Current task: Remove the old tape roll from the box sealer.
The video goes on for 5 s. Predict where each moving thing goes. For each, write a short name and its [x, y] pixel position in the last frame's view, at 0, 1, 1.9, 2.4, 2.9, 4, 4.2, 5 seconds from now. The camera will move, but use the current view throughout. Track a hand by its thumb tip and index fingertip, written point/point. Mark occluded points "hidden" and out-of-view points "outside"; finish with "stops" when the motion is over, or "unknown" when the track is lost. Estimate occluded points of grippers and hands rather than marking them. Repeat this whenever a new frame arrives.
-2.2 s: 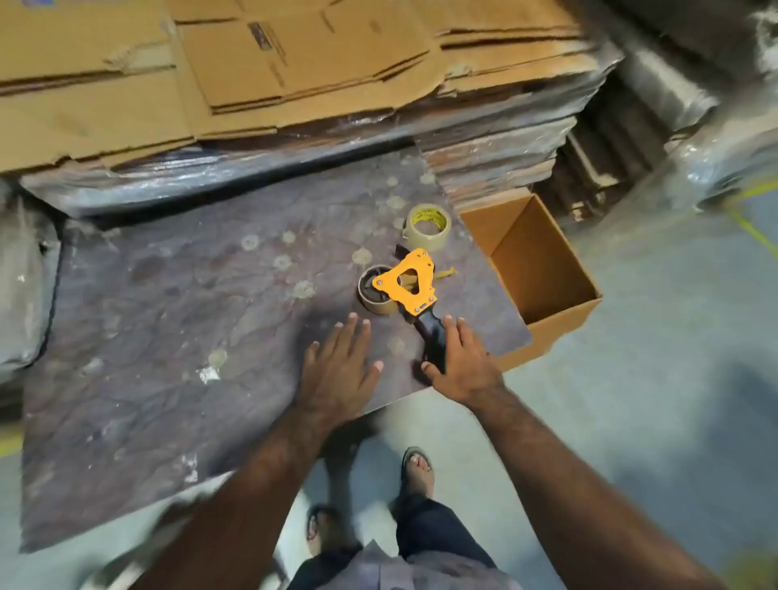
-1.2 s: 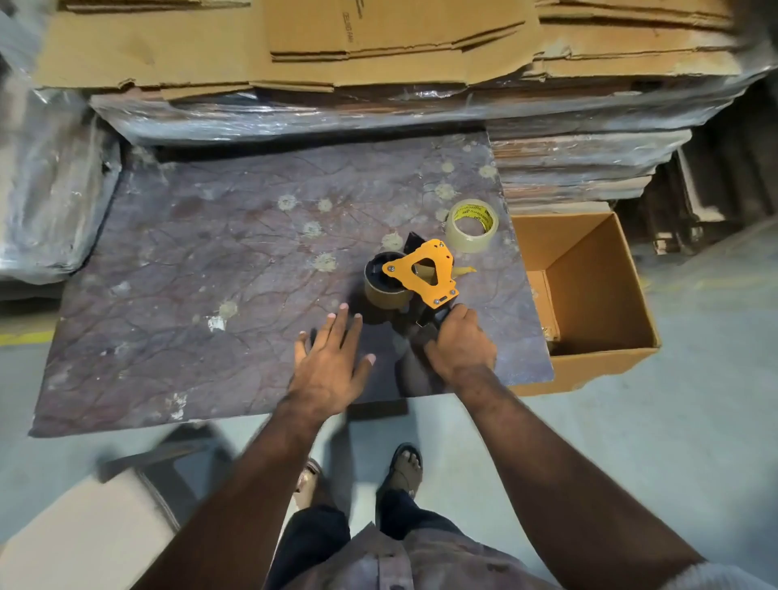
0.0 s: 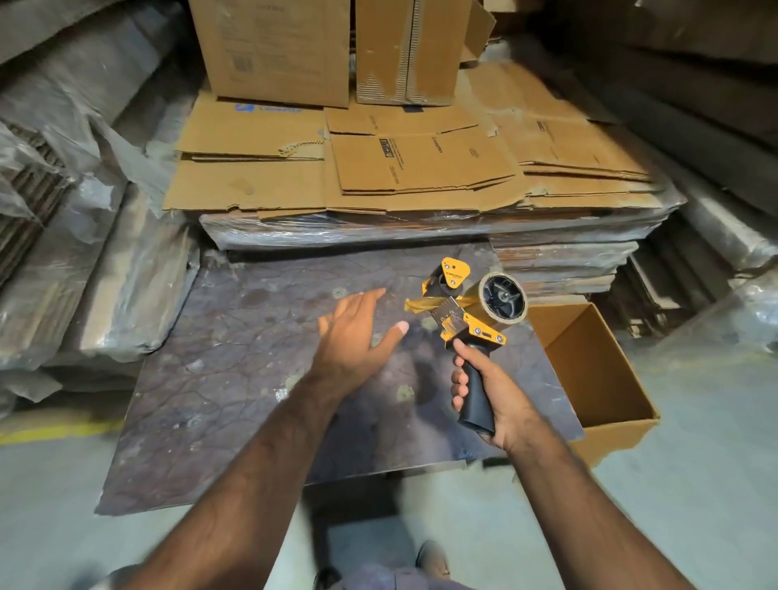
orange tape dispenser with black handle: [466, 331] [462, 353] [483, 325] [480, 320] [481, 323] [433, 335] [432, 331] [440, 325]
brown tape roll: [497, 300] [483, 314] [513, 278] [513, 276] [509, 274] [449, 269] [442, 270] [446, 259]
left hand: [402, 323]/[386, 293] [413, 298]/[415, 294] [455, 291]/[425, 270] [435, 320]/[422, 288] [415, 303]/[410, 279] [464, 300]/[441, 238] [452, 308]/[445, 228] [469, 279]/[419, 229]
right hand: [451, 344]/[458, 363] [443, 384]/[454, 398] [458, 355]/[464, 366] [459, 350]/[462, 358] [456, 357]/[467, 368] [423, 365]/[424, 376] [423, 364]/[424, 375] [431, 354]/[436, 366]

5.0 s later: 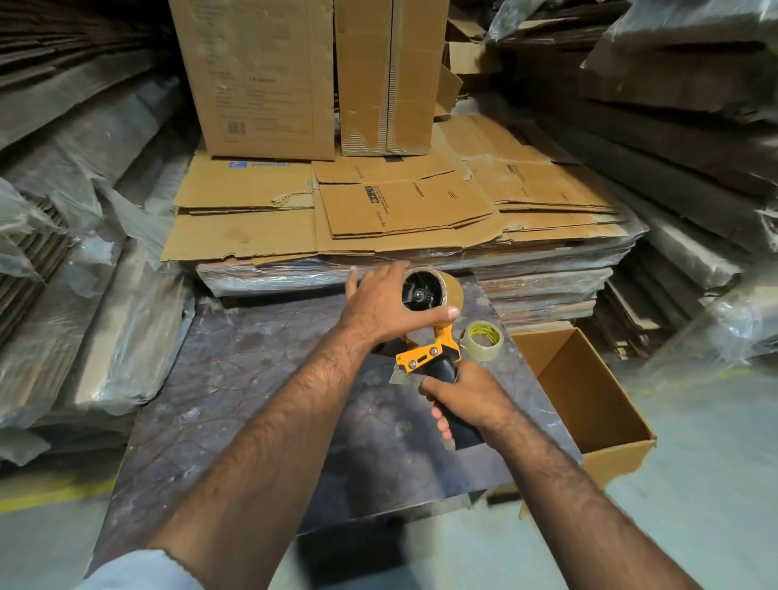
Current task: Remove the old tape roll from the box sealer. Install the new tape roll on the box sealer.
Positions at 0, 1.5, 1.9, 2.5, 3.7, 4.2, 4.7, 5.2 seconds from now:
orange tape dispenser with black handle: [432, 355] [450, 372] [467, 361] [466, 362] [432, 368] [420, 384] [437, 377] [477, 372]
brown tape roll: [433, 294] [448, 310] [463, 307] [448, 309] [413, 314] [401, 331] [370, 326] [365, 326]
left hand: [455, 311]/[407, 268] [437, 296]/[434, 284] [439, 303]/[472, 277] [423, 305]/[433, 286] [402, 302]/[416, 276] [385, 322]/[386, 307] [377, 310]/[357, 324] [361, 333]/[356, 337]
right hand: [426, 385]/[431, 395] [450, 400]/[458, 397] [470, 387]/[479, 389] [468, 386]/[480, 390] [434, 395]/[445, 400] [419, 412]/[430, 417] [439, 404]/[452, 408] [474, 403]/[479, 407]

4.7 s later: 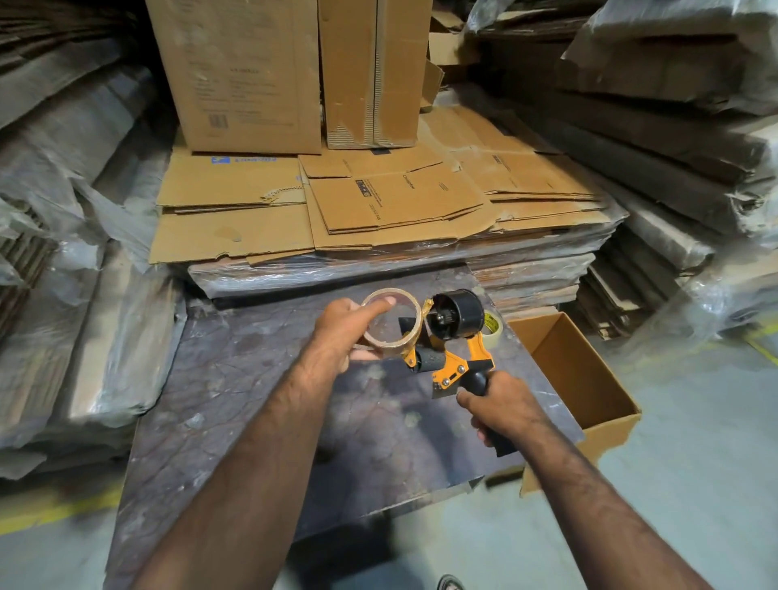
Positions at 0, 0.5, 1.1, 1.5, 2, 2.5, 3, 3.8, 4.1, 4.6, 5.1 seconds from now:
orange tape dispenser with black handle: [455, 366] [489, 360] [536, 350] [545, 340] [551, 353] [500, 331] [486, 331] [490, 335] [486, 341] [488, 350] [492, 345]
brown tape roll: [390, 320] [376, 320] [418, 298] [423, 296] [423, 296] hidden hidden hidden hidden hidden hidden
clear tape roll with yellow core: [490, 326] [490, 326] [490, 326] [490, 326] [481, 319] [488, 257] [494, 269] [508, 268] [504, 275] [497, 288] [491, 281]
left hand: [394, 303]/[373, 318] [369, 327]/[365, 332] [419, 296]/[402, 309] [478, 336]/[461, 316] [501, 331]/[468, 310] [512, 280]/[471, 238] [527, 298]/[476, 245] [537, 299]/[485, 243] [529, 305]/[485, 247] [523, 316]/[477, 268] [530, 295]/[461, 287]
right hand: [459, 393]/[472, 396] [489, 390]/[493, 393] [531, 370]/[533, 377] [537, 362]/[540, 365] [544, 374]/[547, 379] [494, 361]/[493, 362] [473, 361]/[470, 364] [475, 362]/[479, 368] [473, 369]/[476, 376] [478, 379]/[480, 384] [487, 371]/[494, 379]

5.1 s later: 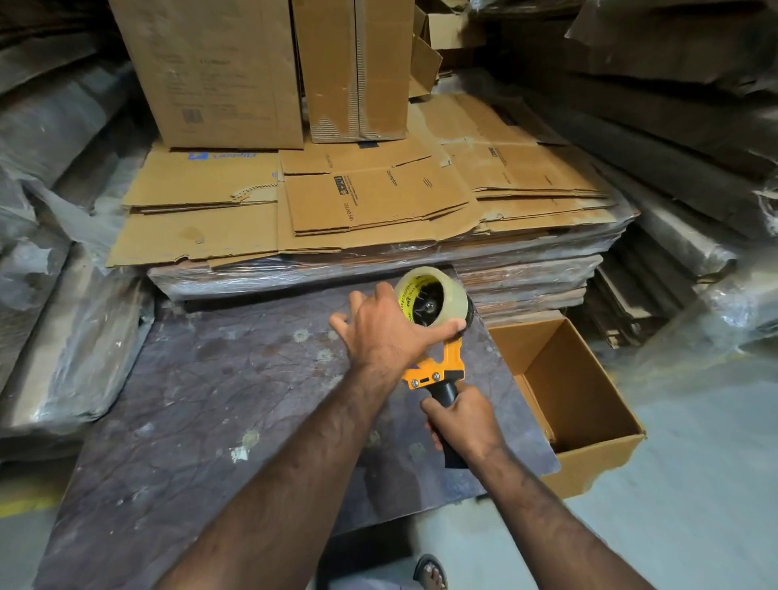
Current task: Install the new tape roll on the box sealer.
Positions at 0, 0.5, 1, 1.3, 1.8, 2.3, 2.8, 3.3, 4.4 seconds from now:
orange tape dispenser with black handle: [436, 371] [460, 334] [447, 330] [442, 331] [434, 328] [428, 331] [419, 340] [417, 350] [418, 339]
clear tape roll with yellow core: [430, 300] [416, 288] [409, 276] [396, 274] [395, 281] [380, 279] [396, 280] [407, 291] [429, 286]
left hand: [468, 319]/[400, 305] [431, 294]/[398, 269] [428, 315]/[393, 239] [416, 294]/[377, 242] [424, 308]/[376, 250] [400, 303]/[368, 241] [422, 302]/[375, 249] [394, 245]/[388, 284] [427, 325]/[401, 297]
right hand: [428, 400]/[435, 410] [454, 358]/[468, 357] [432, 355]/[446, 359] [425, 355]/[441, 361] [418, 350]/[433, 355] [427, 360]/[440, 355] [415, 367]/[429, 363] [406, 376]/[422, 373] [399, 373]/[407, 374]

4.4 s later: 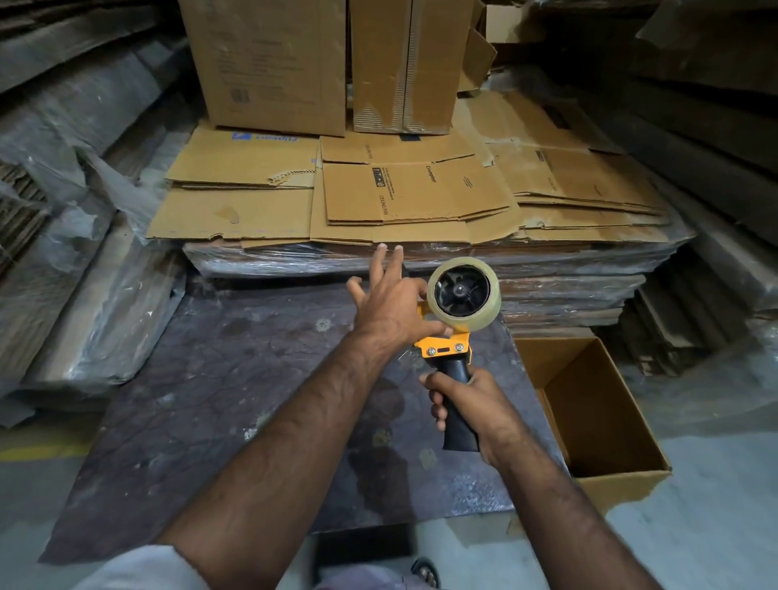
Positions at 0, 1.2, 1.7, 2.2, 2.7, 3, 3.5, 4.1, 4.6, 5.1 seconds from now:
orange tape dispenser with black handle: [445, 348] [454, 331] [451, 331] [464, 329] [493, 332] [492, 338] [484, 345] [476, 344] [459, 339] [437, 339]
clear tape roll with yellow core: [463, 293] [482, 286] [475, 293] [487, 292] [517, 298] [513, 305] [500, 310] [492, 308] [477, 301] [456, 301]
left hand: [456, 334]/[431, 301] [412, 316]/[407, 318] [386, 323]/[381, 309] [419, 320]/[405, 318] [408, 320]/[400, 311] [407, 293]/[403, 293] [420, 272]/[415, 273] [427, 278]/[410, 276] [432, 342]/[411, 279] [407, 339]/[387, 284]
right hand: [422, 380]/[430, 382] [428, 358]/[439, 365] [427, 363]/[435, 366] [438, 357]/[446, 362] [468, 358]/[481, 363] [472, 369]/[485, 374] [471, 382]/[484, 386] [460, 384]/[473, 386] [438, 375]/[451, 375] [414, 378]/[423, 374]

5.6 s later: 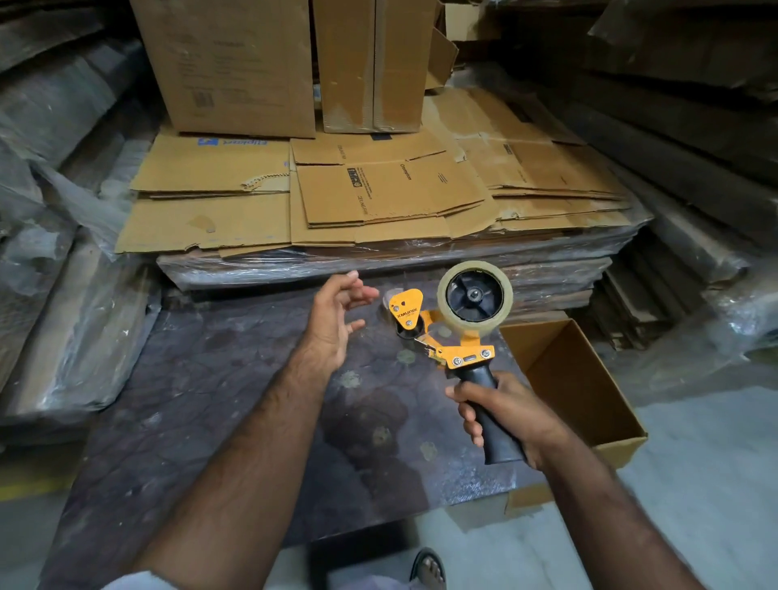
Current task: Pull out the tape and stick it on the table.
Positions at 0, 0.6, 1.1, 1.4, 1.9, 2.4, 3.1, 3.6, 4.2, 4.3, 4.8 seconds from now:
orange tape dispenser with black handle: [462, 354] [484, 378] [455, 366] [460, 365] [470, 380] [486, 395] [503, 418] [504, 454] [489, 464] [492, 473] [518, 521]
clear tape roll with yellow core: [474, 297] [443, 374] [422, 376] [425, 353] [491, 340] [511, 351] [528, 367] [533, 409] [494, 429] [497, 439] [526, 483]
left hand: [361, 276]/[367, 288] [415, 376]/[415, 388] [417, 363]/[406, 381] [387, 339]/[396, 364] [412, 376]/[450, 412] [433, 354]/[449, 381] [439, 402]/[442, 401] [446, 405]/[449, 402] [451, 397]/[453, 383] [456, 401]/[453, 384] [476, 430]/[472, 407]
right hand: [446, 394]/[459, 401] [505, 412]/[507, 401] [495, 400]/[487, 392] [472, 393]/[478, 386] [451, 402]/[456, 408] [463, 416]/[467, 420] [486, 436]/[491, 455] [495, 469]/[505, 495] [493, 483]/[507, 496] [497, 492]/[510, 508] [520, 543]/[535, 564]

